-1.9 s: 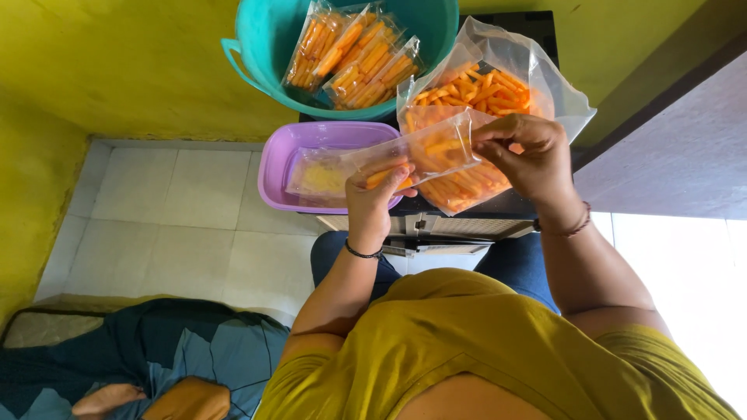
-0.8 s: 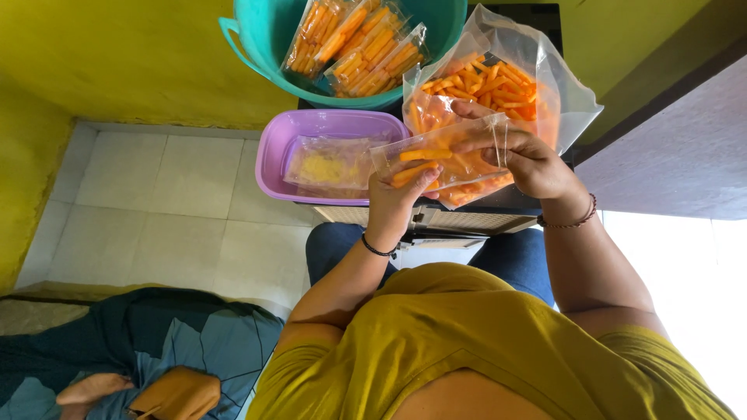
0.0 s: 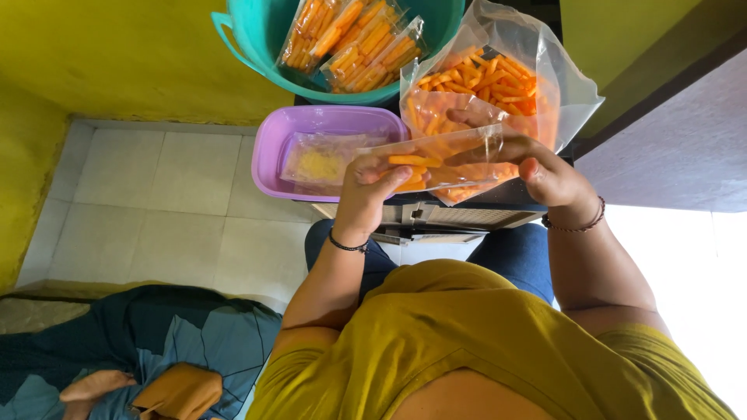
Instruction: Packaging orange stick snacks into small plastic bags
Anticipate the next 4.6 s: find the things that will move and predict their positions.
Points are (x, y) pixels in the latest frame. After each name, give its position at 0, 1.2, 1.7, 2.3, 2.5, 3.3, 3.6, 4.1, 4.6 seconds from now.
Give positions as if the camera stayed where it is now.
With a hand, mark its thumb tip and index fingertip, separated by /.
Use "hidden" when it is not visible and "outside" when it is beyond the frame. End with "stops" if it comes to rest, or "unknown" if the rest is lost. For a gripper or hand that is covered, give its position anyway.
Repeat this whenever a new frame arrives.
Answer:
small clear plastic bag: (430, 162) (379, 146) (380, 148) (385, 147) (384, 149) (390, 154) (373, 155) (375, 157) (369, 160)
orange snack stick: hidden hidden hidden hidden hidden (472, 126) (536, 60) hidden hidden
left hand: (410, 169)/(414, 145) (357, 151)/(359, 146) (359, 151)/(362, 146) (362, 154)/(364, 146) (362, 156)/(365, 148) (380, 159)/(377, 147) (352, 161)/(356, 154) (352, 164)/(356, 157) (349, 167)/(352, 160)
right hand: (533, 165)/(449, 164) (508, 96)/(507, 94) (536, 78)/(516, 76) (518, 100)/(512, 96) (512, 99)/(511, 98) (486, 128)/(495, 116) (554, 54)/(552, 52) (553, 82)/(539, 95) (523, 76)/(513, 83)

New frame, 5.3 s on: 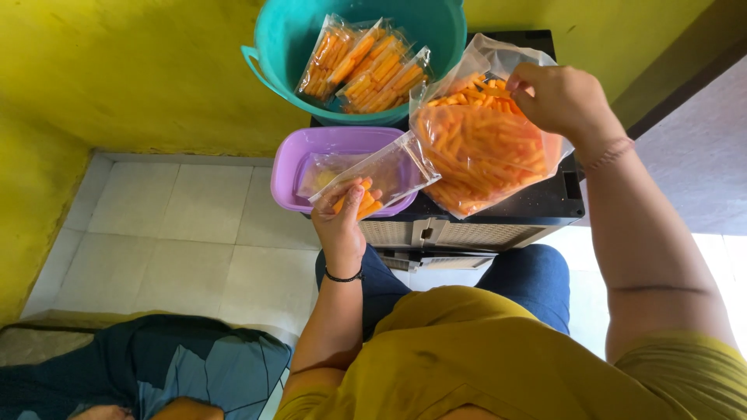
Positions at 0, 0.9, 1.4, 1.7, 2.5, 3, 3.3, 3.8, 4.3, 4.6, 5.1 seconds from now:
small clear plastic bag: (377, 180) (403, 182) (411, 183) (411, 183) (408, 179) (399, 177) (406, 178) (408, 176) (412, 176) stops
orange snack stick: hidden (432, 172) (424, 177) (435, 191) (425, 193) (418, 182) (419, 170) (416, 168) (421, 165) stops
left hand: (358, 186)/(361, 180) (396, 187)/(391, 177) (410, 191)/(400, 175) (403, 187)/(395, 175) (392, 178)/(389, 169) (391, 173)/(387, 163) (401, 178)/(393, 165) (408, 178)/(401, 170) (407, 177)/(400, 169) (412, 176)/(407, 170) (419, 177)/(410, 174)
right hand: (516, 85)/(513, 85) (456, 170)/(446, 162) (445, 168)/(447, 165) (450, 169)/(449, 183) (463, 173)/(439, 177) (451, 171)/(439, 173) (442, 164)/(447, 160) (439, 163)/(441, 159) (447, 152)/(458, 154) (446, 153)/(456, 156) (445, 160)/(453, 160)

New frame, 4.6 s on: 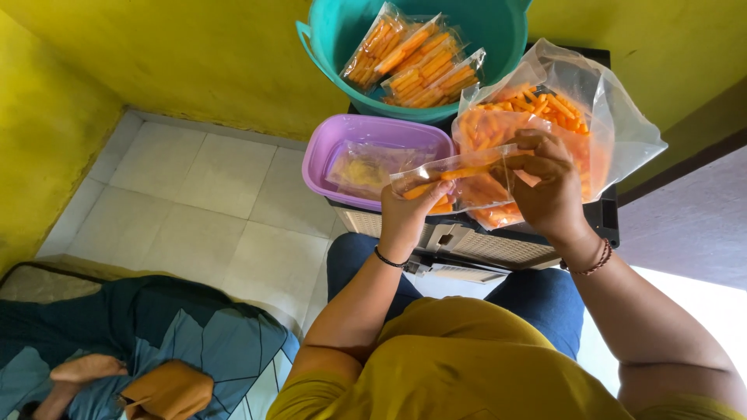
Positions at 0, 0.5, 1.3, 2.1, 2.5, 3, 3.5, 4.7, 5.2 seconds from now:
small clear plastic bag: (453, 183) (457, 182) (473, 192) (429, 196) (417, 193) (419, 195) (440, 192) (475, 224) (475, 219)
orange snack stick: (465, 173) (464, 171) (455, 189) hidden hidden hidden hidden hidden hidden
orange snack stick: hidden hidden hidden hidden hidden hidden (520, 181) (490, 219) (474, 211)
left hand: (452, 182)/(446, 175) (460, 185)/(450, 179) (450, 181)/(460, 171) (405, 193)/(415, 193) (390, 192)/(401, 190) (396, 193)/(406, 192) (423, 188)/(424, 179) (475, 226)/(471, 203) (475, 218)/(470, 198)
right hand: (492, 164)/(502, 169) (490, 171)/(499, 172) (528, 209)/(484, 184) (553, 128)/(545, 130) (543, 147)/(546, 143) (551, 153)/(553, 147) (536, 182)/(549, 174) (496, 229)/(508, 225) (510, 232)/(506, 236)

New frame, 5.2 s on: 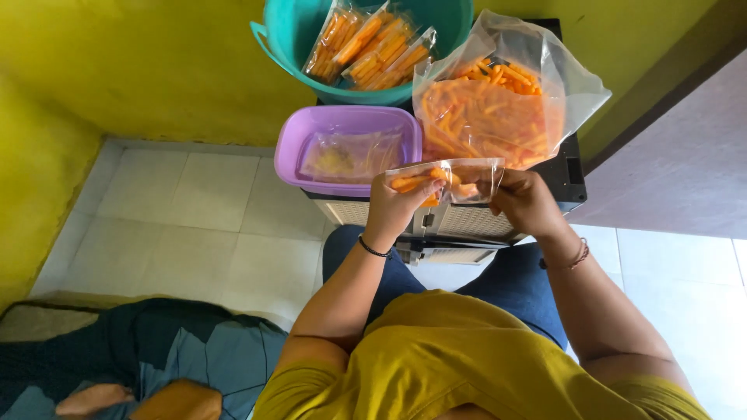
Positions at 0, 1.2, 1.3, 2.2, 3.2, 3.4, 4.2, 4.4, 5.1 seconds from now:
small clear plastic bag: (445, 182) (430, 163) (428, 163) (382, 113) (426, 112) (430, 113) (434, 110) (430, 113) (433, 122)
orange snack stick: (444, 175) (404, 158) (401, 159) hidden hidden hidden hidden hidden hidden
orange snack stick: hidden hidden hidden hidden (485, 92) (484, 95) (474, 103) (468, 117) (448, 132)
left hand: (444, 180)/(437, 162) (432, 165)/(423, 150) (431, 164)/(423, 152) (355, 116)/(361, 109) (407, 135)/(392, 109) (407, 133)/(393, 107) (415, 145)/(406, 109) (410, 140)/(406, 110) (417, 145)/(406, 108)
right hand: (480, 191)/(476, 194) (506, 181)/(439, 163) (491, 181)/(462, 197) (501, 109)/(491, 101) (491, 89)/(502, 72) (483, 95)/(496, 80) (496, 99)/(494, 87) (492, 106)/(488, 95) (458, 123)/(457, 116)

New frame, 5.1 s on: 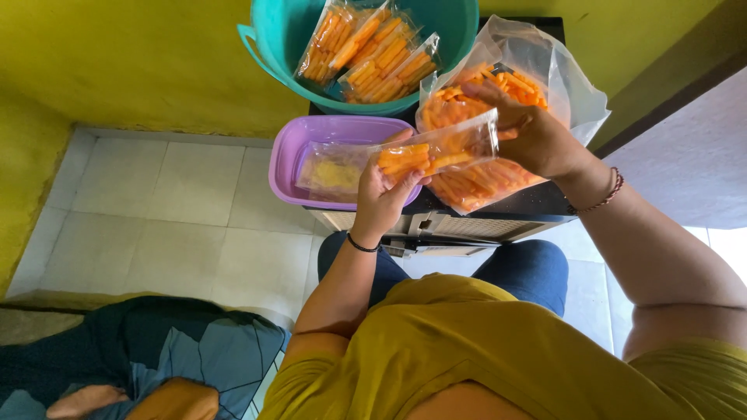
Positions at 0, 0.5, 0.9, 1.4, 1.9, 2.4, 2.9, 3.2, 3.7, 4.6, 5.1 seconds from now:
small clear plastic bag: (437, 148) (441, 156) (437, 152) (433, 145) (427, 149) (431, 147) (430, 144) (435, 145) (439, 145) (379, 186) (377, 177)
orange snack stick: (452, 159) (456, 162) (451, 162) (448, 158) (440, 159) (436, 161) (437, 165) (431, 168) (429, 171) hidden hidden
left hand: (419, 172)/(407, 132) (434, 176)/(432, 160) (436, 172)/(434, 162) (433, 172)/(420, 150) (425, 170)/(413, 150) (420, 162)/(414, 149) (414, 155)/(412, 143) (420, 148)/(418, 142) (417, 155)/(426, 149) (358, 193)/(370, 191) (354, 186)/(367, 183)
right hand: (463, 152)/(461, 142) (480, 153)/(509, 155) (471, 144)/(512, 147) (459, 148)/(459, 139) (457, 144)/(459, 137) (469, 142)/(447, 145) (489, 136)/(456, 150) (485, 144)/(448, 159) (513, 155)/(457, 165) (615, 101)/(611, 88) (518, 92)/(506, 64)

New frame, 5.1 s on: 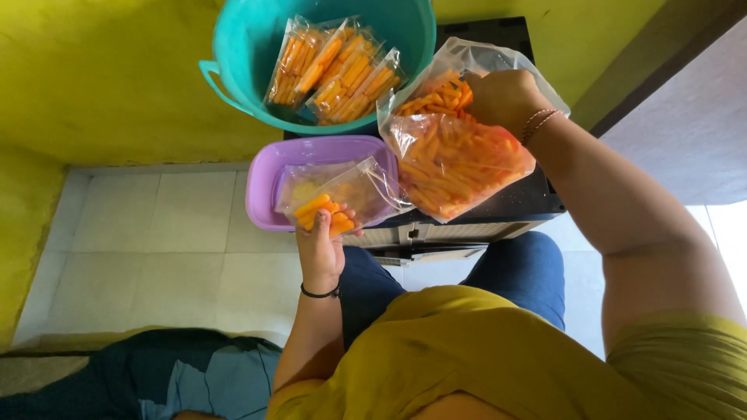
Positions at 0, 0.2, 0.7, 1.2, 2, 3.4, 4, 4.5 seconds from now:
small clear plastic bag: (345, 199) (348, 200) (361, 197) (386, 170) (432, 169) (418, 159) (419, 159) (425, 160)
orange snack stick: hidden hidden hidden (475, 124) (444, 182) (422, 172) (419, 176) (413, 176)
left hand: (322, 211)/(338, 206) (323, 211)/(340, 207) (333, 208)/(347, 204) (363, 179)/(368, 175) (431, 173)/(421, 168) (403, 167)/(397, 161) (376, 162)/(405, 160) (395, 157)/(410, 160)
right hand: (480, 100)/(467, 73) (485, 97)/(472, 75) (458, 106)/(458, 94) (499, 124)/(490, 112) (470, 173)/(454, 175) (489, 151)/(469, 154) (448, 181)/(449, 163) (433, 180)/(429, 176)

